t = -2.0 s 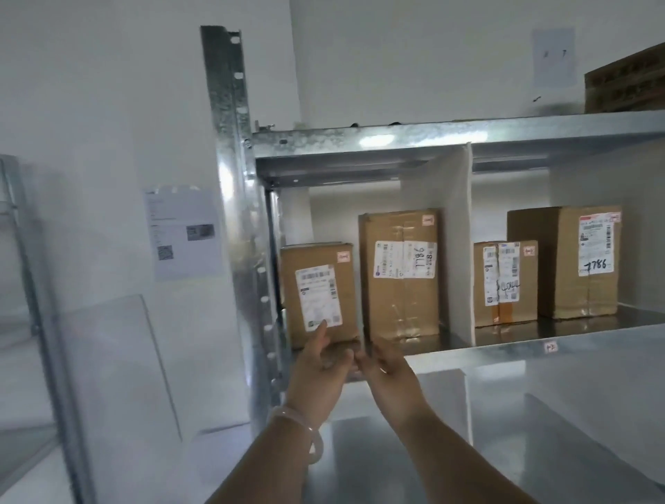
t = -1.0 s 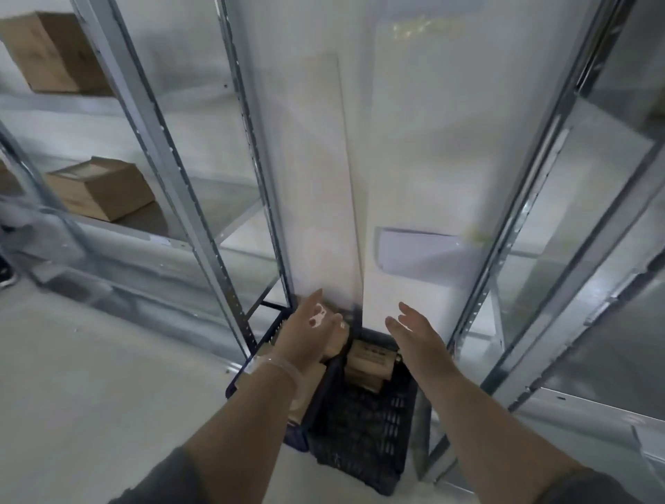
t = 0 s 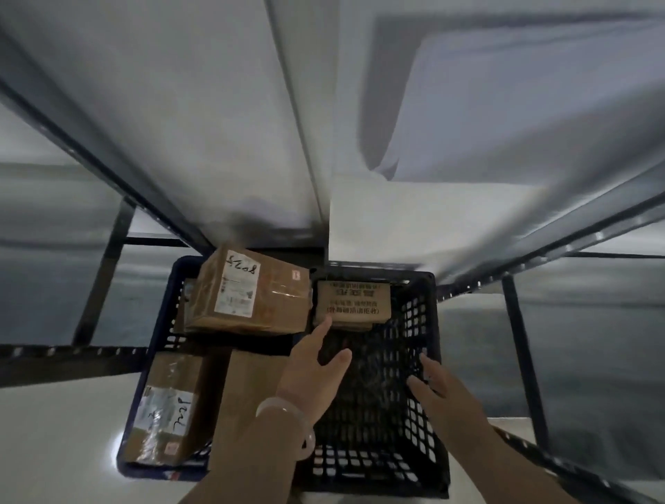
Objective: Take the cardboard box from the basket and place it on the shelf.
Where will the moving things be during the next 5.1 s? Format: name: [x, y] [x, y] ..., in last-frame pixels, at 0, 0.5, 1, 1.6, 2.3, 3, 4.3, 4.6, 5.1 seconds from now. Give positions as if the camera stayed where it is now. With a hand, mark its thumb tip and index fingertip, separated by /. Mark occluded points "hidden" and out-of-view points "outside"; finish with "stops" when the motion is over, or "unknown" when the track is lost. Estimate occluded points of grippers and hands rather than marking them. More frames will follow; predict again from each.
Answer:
slim cardboard box with printed Chinese text: [353, 301] [353, 301] [359, 306] [383, 340] outside hidden hidden hidden hidden
left hand: [348, 344]/[329, 310] [346, 318]/[331, 310] [341, 318]/[313, 305] [364, 332]/[347, 293] unknown
right hand: [406, 376]/[415, 352] [381, 299]/[381, 292] [381, 301]/[395, 292] [427, 353]/[416, 359] unknown

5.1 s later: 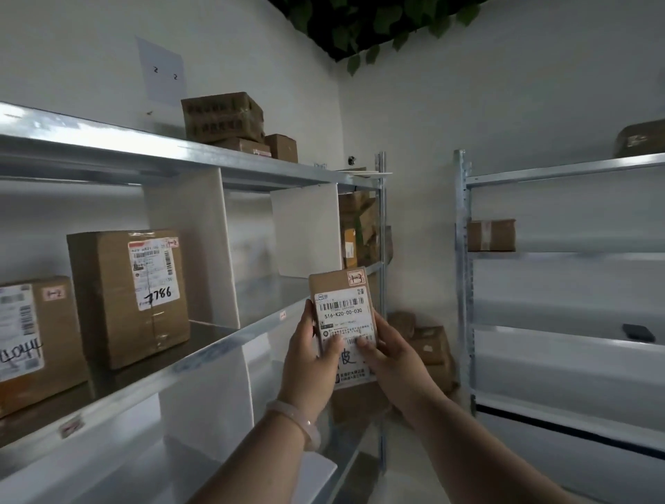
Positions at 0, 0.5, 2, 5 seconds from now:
slim cardboard box with printed Chinese text: [348, 341] [305, 273] [238, 271] hidden
left hand: [341, 328]/[328, 299] [298, 267]/[293, 247] [243, 278]/[222, 263] unknown
right hand: [356, 336]/[356, 308] [312, 269]/[312, 251] [247, 277]/[241, 268] unknown

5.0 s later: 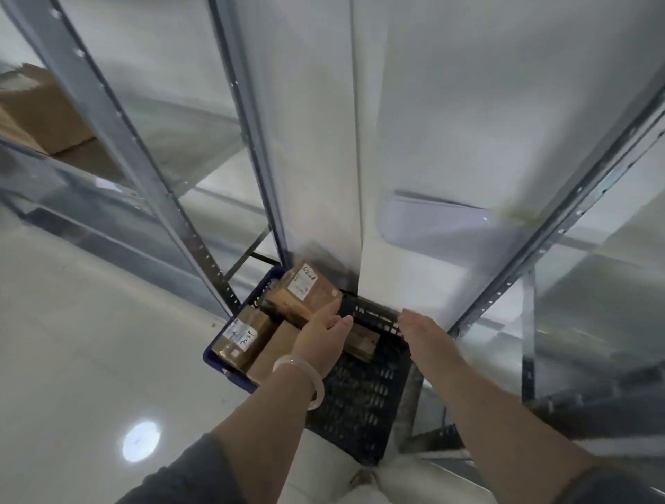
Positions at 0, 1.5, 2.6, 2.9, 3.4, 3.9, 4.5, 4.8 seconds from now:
cardboard box marked 040563: [359, 342] [356, 334] [359, 337] [358, 336] [365, 352] [368, 351] [371, 277] [387, 307]
left hand: [352, 317]/[347, 301] [347, 340]/[339, 326] [349, 343]/[340, 325] [350, 339]/[337, 325] [354, 341]/[343, 334] [347, 333]/[344, 337] [336, 278]/[329, 271] [344, 334]/[342, 280]
right hand: [400, 321]/[398, 322] [360, 349]/[369, 331] [371, 347]/[377, 348] [372, 345]/[375, 347] [383, 351]/[383, 357] [395, 352]/[389, 365] [417, 300]/[419, 290] [436, 312]/[535, 315]

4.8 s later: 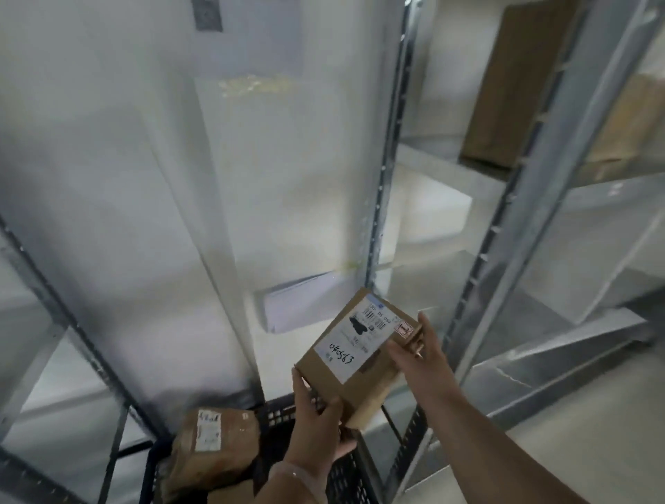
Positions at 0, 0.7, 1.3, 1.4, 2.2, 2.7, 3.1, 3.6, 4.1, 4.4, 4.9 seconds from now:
cardboard box marked 040563: [357, 356] outside outside outside outside outside outside outside outside stops
left hand: [342, 398]/[308, 368] outside outside outside outside outside outside outside outside outside outside
right hand: [384, 338]/[417, 309] outside outside outside outside outside outside outside outside outside outside

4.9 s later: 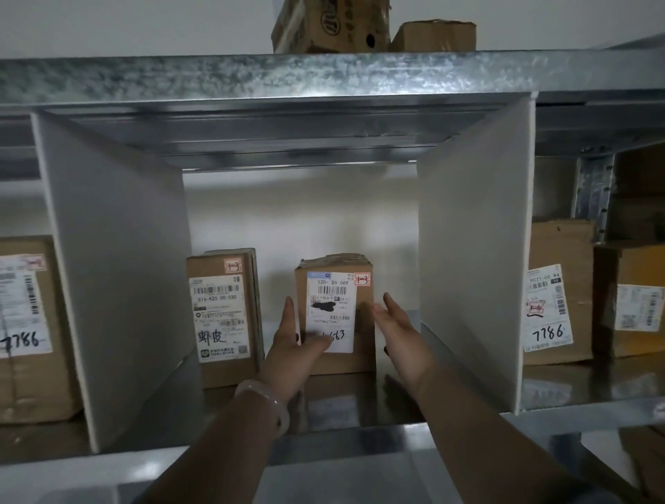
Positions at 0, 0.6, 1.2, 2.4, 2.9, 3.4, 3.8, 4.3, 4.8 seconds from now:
left hand: [329, 332]/[292, 293] [263, 378]/[252, 337] unknown
right hand: [373, 301]/[384, 288] [321, 366]/[335, 332] unknown

